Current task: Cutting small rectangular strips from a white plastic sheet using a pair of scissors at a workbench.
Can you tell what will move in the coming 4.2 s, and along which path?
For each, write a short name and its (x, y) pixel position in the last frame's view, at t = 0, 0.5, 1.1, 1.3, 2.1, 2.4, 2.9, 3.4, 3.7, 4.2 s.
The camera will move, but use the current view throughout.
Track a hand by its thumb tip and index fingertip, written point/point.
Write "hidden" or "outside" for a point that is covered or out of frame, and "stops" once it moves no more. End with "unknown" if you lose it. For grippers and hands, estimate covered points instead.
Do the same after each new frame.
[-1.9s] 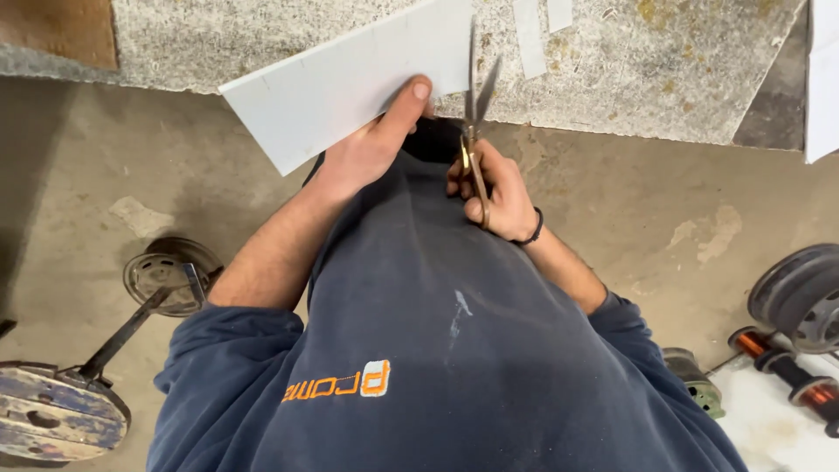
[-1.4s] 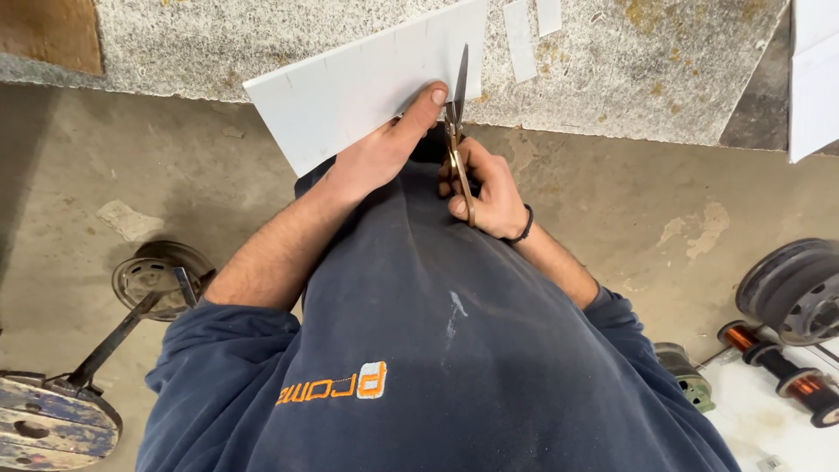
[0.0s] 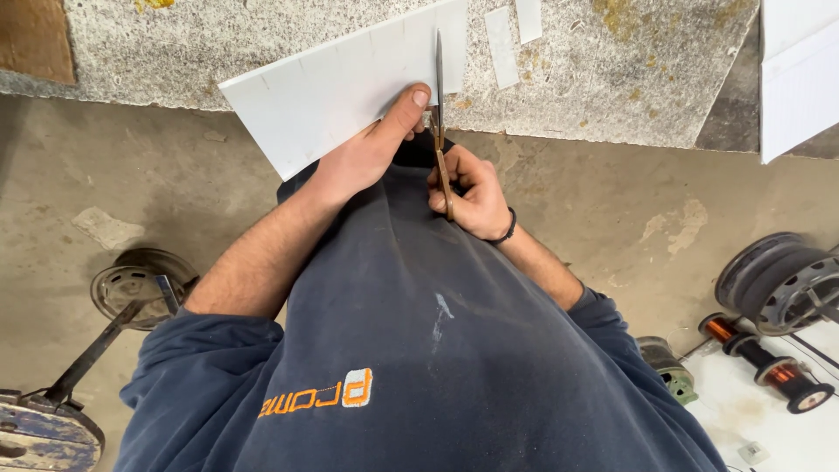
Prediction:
brass-handled scissors: (438, 128) (446, 124) (499, 99) (517, 83) (428, 133) (429, 134) (429, 134) (427, 129) (428, 125) (429, 114)
short white plastic sheet: (346, 84) (363, 104) (373, 139) (388, 161) (346, 78) (352, 82) (354, 87) (349, 77) (347, 73) (342, 70)
left hand: (422, 95)/(425, 109) (434, 116)/(434, 127) (440, 158)/(442, 130) (447, 190)/(447, 152) (414, 92)/(414, 94) (419, 95)/(417, 83) (417, 97)/(419, 84) (415, 89)/(417, 99) (413, 88)/(417, 96) (408, 87)/(415, 91)
right hand: (428, 196)/(441, 181) (437, 196)/(442, 176) (459, 157)/(470, 142) (461, 145)/(480, 121) (424, 211)/(428, 175) (422, 210)/(430, 176) (425, 210)/(434, 179) (422, 204)/(435, 178) (421, 202)/(435, 178) (420, 194)/(439, 179)

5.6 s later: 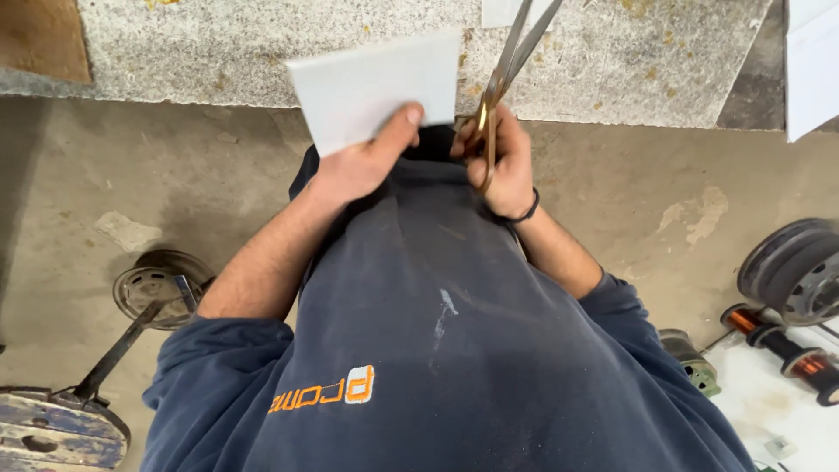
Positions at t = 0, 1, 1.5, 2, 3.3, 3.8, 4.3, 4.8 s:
brass-handled scissors: (494, 94) (444, 124) (446, 123) (445, 124) (531, 68) (450, 145) (448, 134) (448, 131)
short white plastic sheet: (376, 89) (385, 67) (386, 70) (378, 70) (434, 125) (400, 58) (411, 67) (413, 65)
left hand: (414, 111)/(416, 103) (429, 91)/(432, 95) (432, 92)/(436, 100) (426, 91)/(431, 102) (447, 159)/(451, 136) (416, 82)/(424, 86) (430, 92)/(435, 95) (432, 89)/(436, 95)
right hand: (473, 168)/(471, 116) (439, 200)/(447, 172) (437, 200)/(449, 176) (439, 198)/(450, 178) (478, 126)/(500, 109) (455, 220)/(448, 175) (449, 211)/(445, 175) (445, 206)/(446, 177)

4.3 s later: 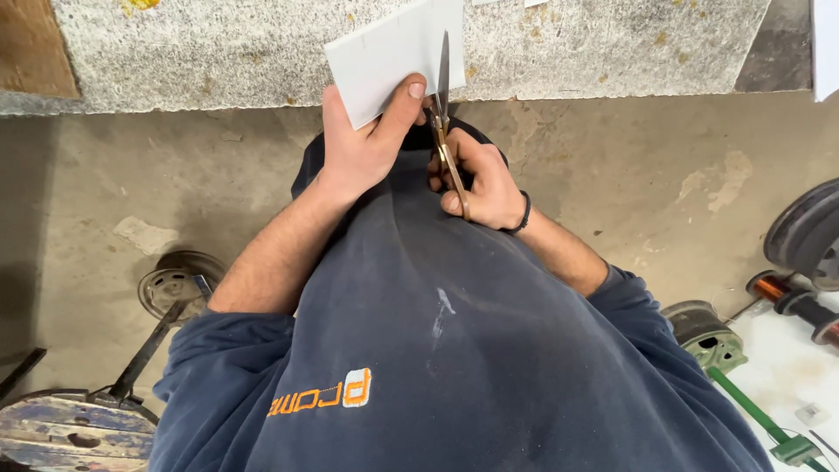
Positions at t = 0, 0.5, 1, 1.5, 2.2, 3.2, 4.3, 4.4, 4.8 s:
brass-handled scissors: (440, 125) (442, 122) (442, 117) (442, 111) (439, 101) (512, 30) (435, 111) stops
short white plastic sheet: (396, 58) (398, 56) (391, 52) (387, 48) (386, 72) (435, 104) (405, 50) stops
left hand: (417, 83)/(423, 86) (418, 81)/(424, 85) (418, 82)/(425, 85) (415, 79)/(425, 82) (414, 97)/(427, 106) (430, 131)/(433, 118) (411, 82)/(412, 83) stops
right hand: (443, 206)/(441, 167) (440, 201)/(443, 168) (435, 195)/(444, 170) (432, 187)/(445, 169) (434, 179)/(452, 165) (466, 106)/(485, 76) (433, 191)/(445, 166) stops

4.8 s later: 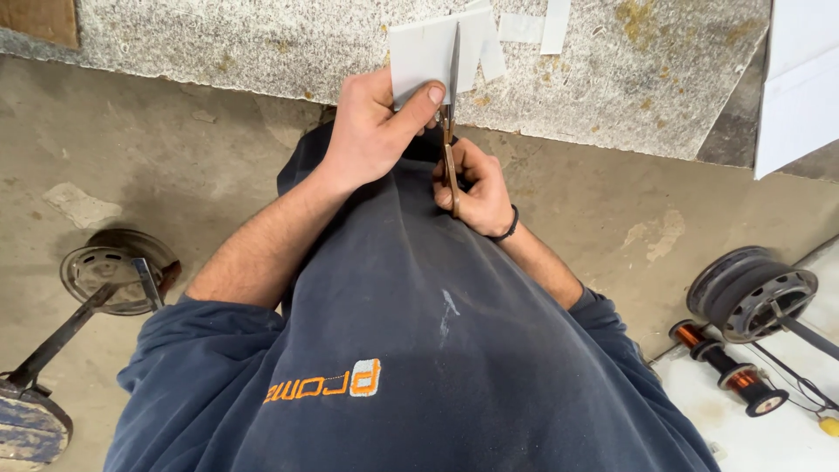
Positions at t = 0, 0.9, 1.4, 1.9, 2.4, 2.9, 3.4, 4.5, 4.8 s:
brass-handled scissors: (448, 121) (452, 101) (511, 67) (445, 125) (433, 121) (433, 121) (433, 107) (431, 131) (444, 112)
short white plastic sheet: (435, 58) (424, 69) (448, 100) (413, 31) (426, 42) (420, 46) (407, 45) (413, 46) (431, 88)
left hand: (439, 89)/(437, 96) (438, 100)/(438, 122) (442, 129)/(447, 107) (407, 66)/(388, 87) (415, 77)/(401, 93) (412, 80)/(400, 93) (410, 79)/(415, 84) (396, 60)/(392, 89) (426, 107)/(423, 128)
right hand: (432, 193)/(448, 176) (439, 181)/(436, 156) (465, 135)/(474, 118) (443, 196)/(442, 169) (425, 192)/(436, 168) (424, 193)/(438, 172) (427, 188)/(443, 174) (434, 202)/(436, 180) (445, 183)/(436, 159)

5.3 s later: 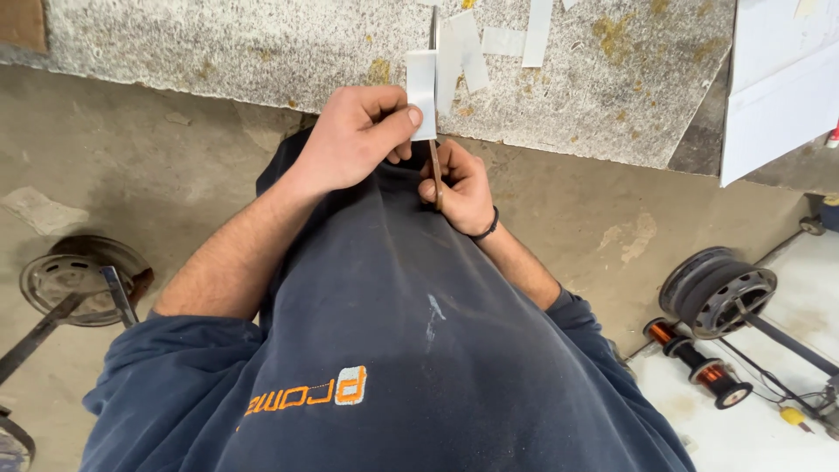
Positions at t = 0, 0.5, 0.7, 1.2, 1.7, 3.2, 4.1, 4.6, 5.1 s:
brass-handled scissors: (435, 115) (496, 127) (515, 134) (496, 138) (475, 130) (458, 7) (360, 132) stops
short white plastic sheet: (421, 94) outside hidden hidden hidden hidden hidden hidden hidden
long white plastic sheet: hidden outside outside outside outside (128, 80) (111, 58) (123, 75) (139, 89)
left hand: (416, 113)/(410, 135) outside (448, 32)/outside outside outside (324, 238)/(331, 178) (332, 83)/(344, 83) stops
right hand: (420, 188)/(436, 177) (473, 190)/(469, 170) (486, 189)/(484, 170) (476, 189)/(478, 180) (451, 175)/(456, 157) (397, 96)/(404, 50) (348, 216)/(354, 177) (344, 211)/(356, 178) (342, 207)/(360, 183)

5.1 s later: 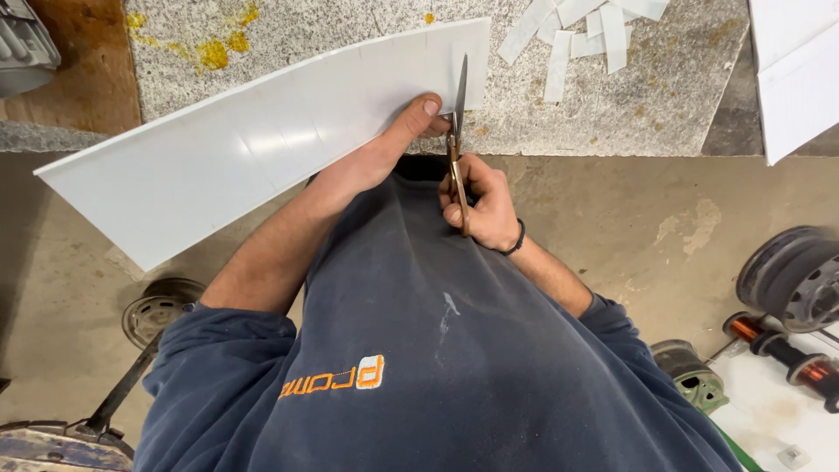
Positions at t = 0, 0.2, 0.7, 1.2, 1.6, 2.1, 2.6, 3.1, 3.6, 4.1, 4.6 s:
brass-handled scissors: (454, 143) (456, 143) (455, 139) (458, 136) (462, 126) (535, 76) (448, 152) (447, 142) stops
long white plastic sheet: (275, 135) (274, 134) (271, 129) (271, 114) (271, 126) (298, 122) (273, 119) (290, 129) (294, 127) (288, 129) (287, 116)
left hand: (430, 105)/(440, 100) (431, 106)/(440, 105) (433, 104)/(441, 109) (438, 108)/(444, 124) (439, 120)/(441, 145) (441, 156)/(441, 145) (425, 95)/(426, 104) (440, 103)/(436, 94) (440, 100)/(439, 95) (433, 89)/(436, 101) (432, 88)/(438, 103)
right hand: (445, 213)/(453, 191) (444, 214)/(453, 192) (440, 206)/(456, 194) (444, 207)/(452, 190) (445, 197)/(458, 187) (474, 130)/(495, 121) (450, 224)/(441, 185) (445, 215)/(446, 182) (446, 211)/(448, 185) (440, 206)/(449, 188) (438, 205)/(452, 191)

